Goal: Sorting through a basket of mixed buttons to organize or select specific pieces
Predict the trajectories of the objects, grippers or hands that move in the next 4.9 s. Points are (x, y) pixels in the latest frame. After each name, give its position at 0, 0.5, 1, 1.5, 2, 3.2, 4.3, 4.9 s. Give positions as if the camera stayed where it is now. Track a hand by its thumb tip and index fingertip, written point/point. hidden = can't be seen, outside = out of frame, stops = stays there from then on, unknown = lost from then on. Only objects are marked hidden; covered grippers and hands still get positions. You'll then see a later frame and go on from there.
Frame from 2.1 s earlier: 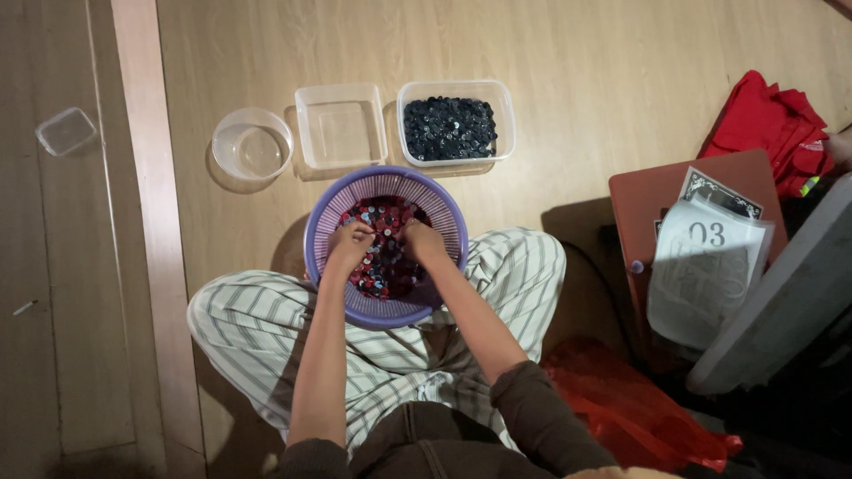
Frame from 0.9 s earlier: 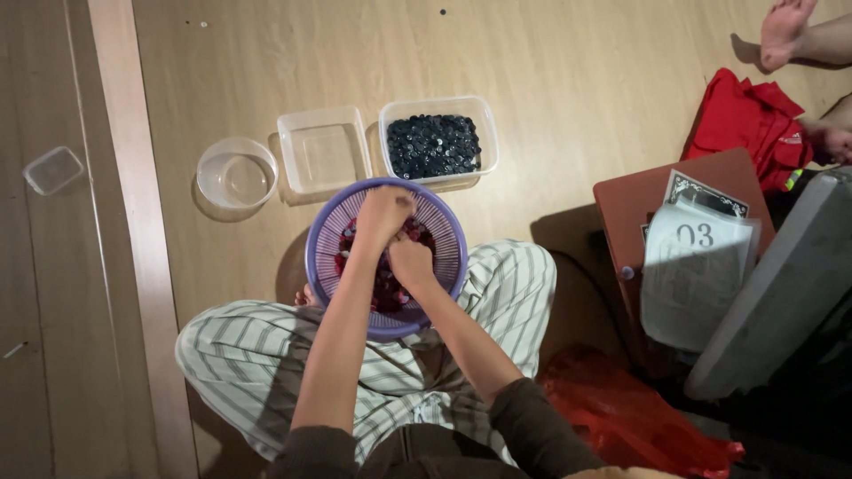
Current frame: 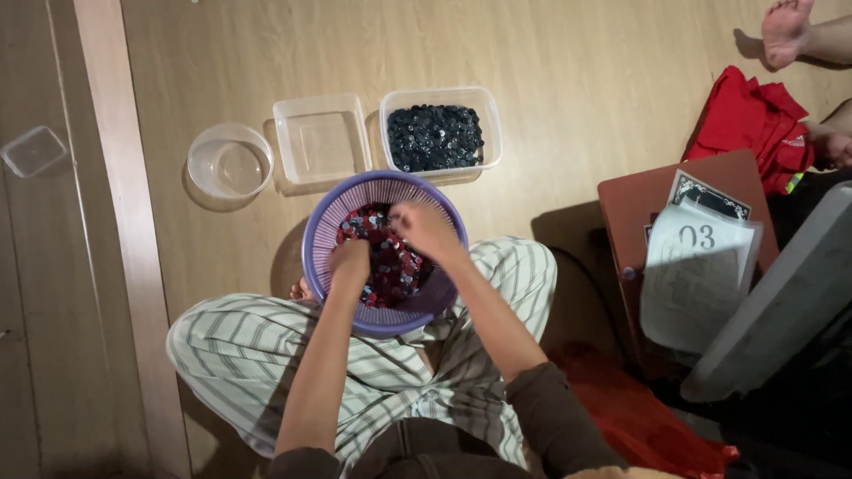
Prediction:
left hand: (360, 257)/(363, 256) (365, 256)/(374, 257) (369, 267)/(372, 257) (380, 251)/(373, 240) (385, 250)/(381, 239) (385, 306)/(387, 273) (343, 240)/(339, 232) (353, 248)/(352, 241)
right hand: (395, 231)/(392, 221) (391, 251)/(386, 250) (384, 259)/(387, 255) (393, 245)/(399, 237) (437, 165)/(448, 148) (393, 310)/(388, 281) (408, 238)/(409, 214) (402, 243)/(395, 231)

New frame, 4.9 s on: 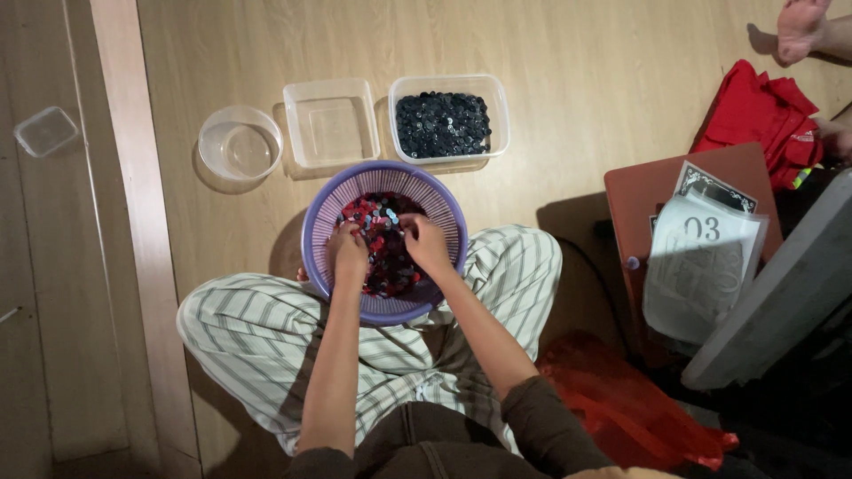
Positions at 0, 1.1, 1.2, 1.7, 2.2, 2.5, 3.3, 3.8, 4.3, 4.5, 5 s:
left hand: (357, 233)/(356, 227) (363, 225)/(363, 212) (364, 226)/(365, 213) (362, 217)/(363, 215) (376, 222)/(377, 214) (374, 219)/(371, 212) (350, 220)/(350, 228) (359, 266)/(368, 257) (356, 238)/(356, 226) (358, 238)/(356, 221) (366, 252)/(366, 238)
right hand: (406, 228)/(399, 216) (384, 223)/(376, 222) (382, 222)/(374, 221) (397, 226)/(393, 220) (405, 226)/(403, 218) (439, 156)/(451, 136) (380, 233)/(376, 225) (379, 257)/(379, 254) (378, 226)/(371, 220) (374, 265)/(366, 258) (384, 222)/(380, 206)

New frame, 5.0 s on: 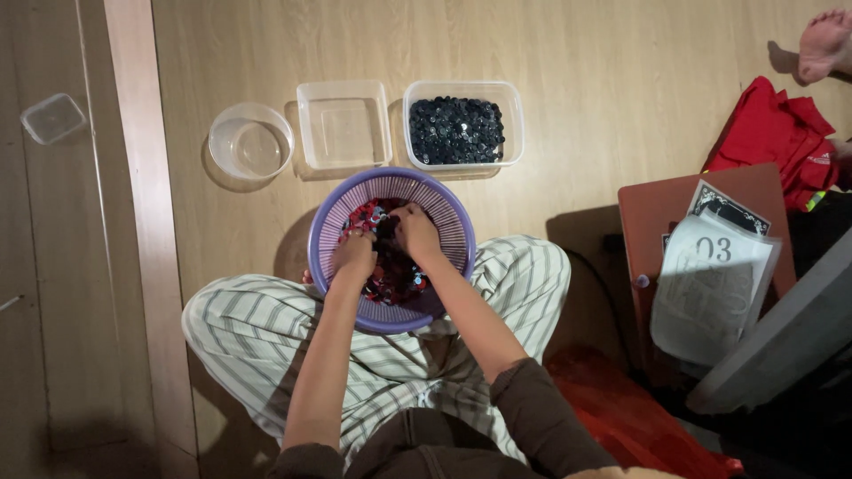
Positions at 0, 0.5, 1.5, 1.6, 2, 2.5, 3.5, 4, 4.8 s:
left hand: (374, 254)/(375, 240) (375, 241)/(378, 230) (387, 229)/(371, 210) (387, 227)/(379, 215) (359, 220)/(365, 217) (358, 222)/(363, 218) (379, 230)/(371, 214) (371, 221)/(372, 215) (364, 220)/(365, 214)
right hand: (394, 226)/(390, 209) (392, 237)/(397, 226) (388, 215)/(387, 201) (387, 214)/(386, 200) (392, 236)/(387, 222) (384, 244)/(383, 245) (382, 218)/(377, 206) stops

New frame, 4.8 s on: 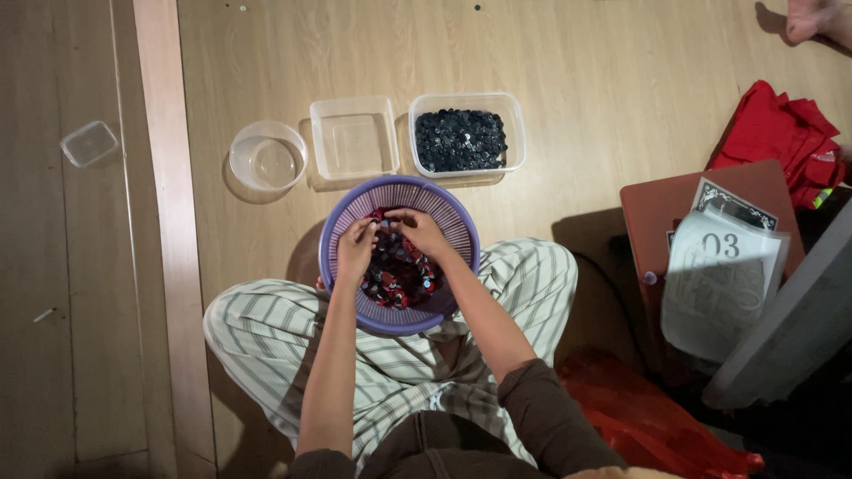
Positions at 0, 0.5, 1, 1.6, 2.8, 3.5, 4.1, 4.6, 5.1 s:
small dark button: hidden (396, 224) (392, 228) (422, 195) hidden hidden hidden hidden hidden
left hand: (374, 224)/(375, 219) (375, 224)/(375, 219) (384, 230)/(385, 224) (383, 227)/(384, 221) (392, 235)/(385, 223) (398, 301)/(394, 256) (397, 237)/(380, 215) (360, 224)/(364, 218) (358, 231)/(363, 220)
right hand: (390, 223)/(384, 212) (389, 230)/(384, 215) (388, 231)/(380, 217) (420, 201)/(420, 195) (455, 158)/(468, 153) (405, 295)/(407, 280) (400, 237)/(399, 232) (427, 215)/(420, 210) (405, 219)/(402, 214)

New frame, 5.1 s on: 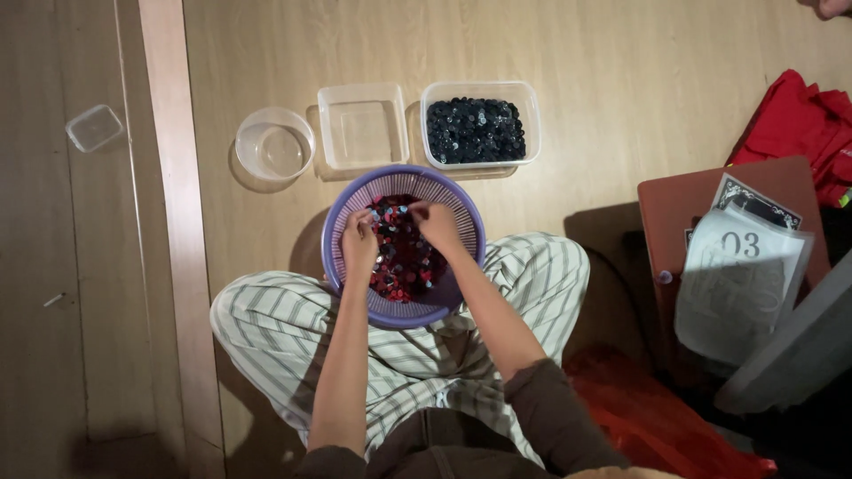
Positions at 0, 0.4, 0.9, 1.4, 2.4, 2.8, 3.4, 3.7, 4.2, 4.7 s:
small dark button: hidden (399, 217) (468, 173) hidden hidden hidden hidden hidden hidden hidden
small dark button: hidden hidden hidden hidden (403, 195) (408, 168) hidden hidden hidden hidden
small dark button: hidden hidden hidden hidden hidden (398, 213) (415, 194) hidden hidden hidden
left hand: (363, 222)/(369, 211) (365, 223)/(368, 215) (399, 235)/(400, 225) (399, 232)/(398, 228) (406, 195)/(403, 191) (419, 175)/(410, 161) (385, 230)/(382, 222) (365, 228)/(376, 222) (390, 242)/(391, 234) (404, 264)/(404, 255)
right hand: (412, 211)/(408, 205) (397, 223)/(398, 224) (450, 172)/(453, 172) (453, 173)/(453, 165) (399, 229)/(398, 221) (404, 212)/(400, 204) (423, 201)/(416, 188) (481, 138)/(482, 123) (407, 225)/(395, 218) (418, 243)/(414, 240)

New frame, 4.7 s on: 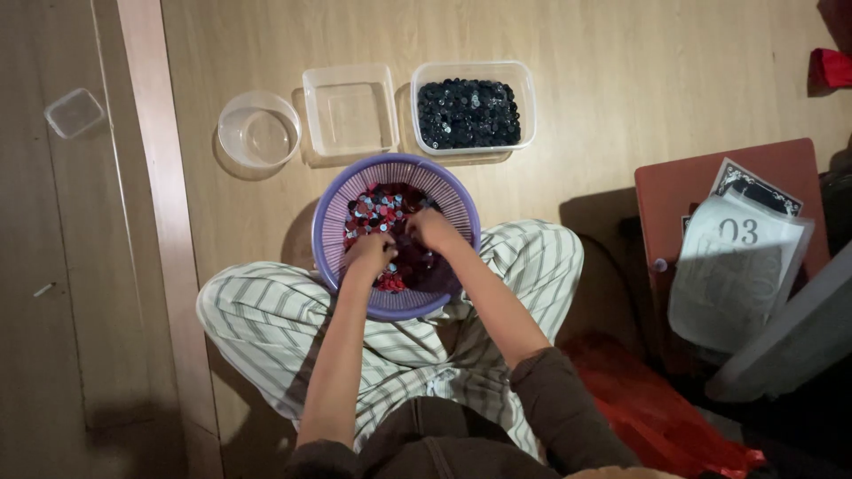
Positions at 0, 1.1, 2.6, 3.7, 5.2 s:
left hand: (394, 254)/(394, 244) (370, 208)/(381, 202) (386, 211)/(383, 198) (379, 215)/(379, 214) (369, 206)/(376, 210)
right hand: (408, 232)/(404, 229) (409, 204)/(403, 186) (399, 221)/(396, 190) (437, 166)/(437, 159) (407, 214)/(406, 205)

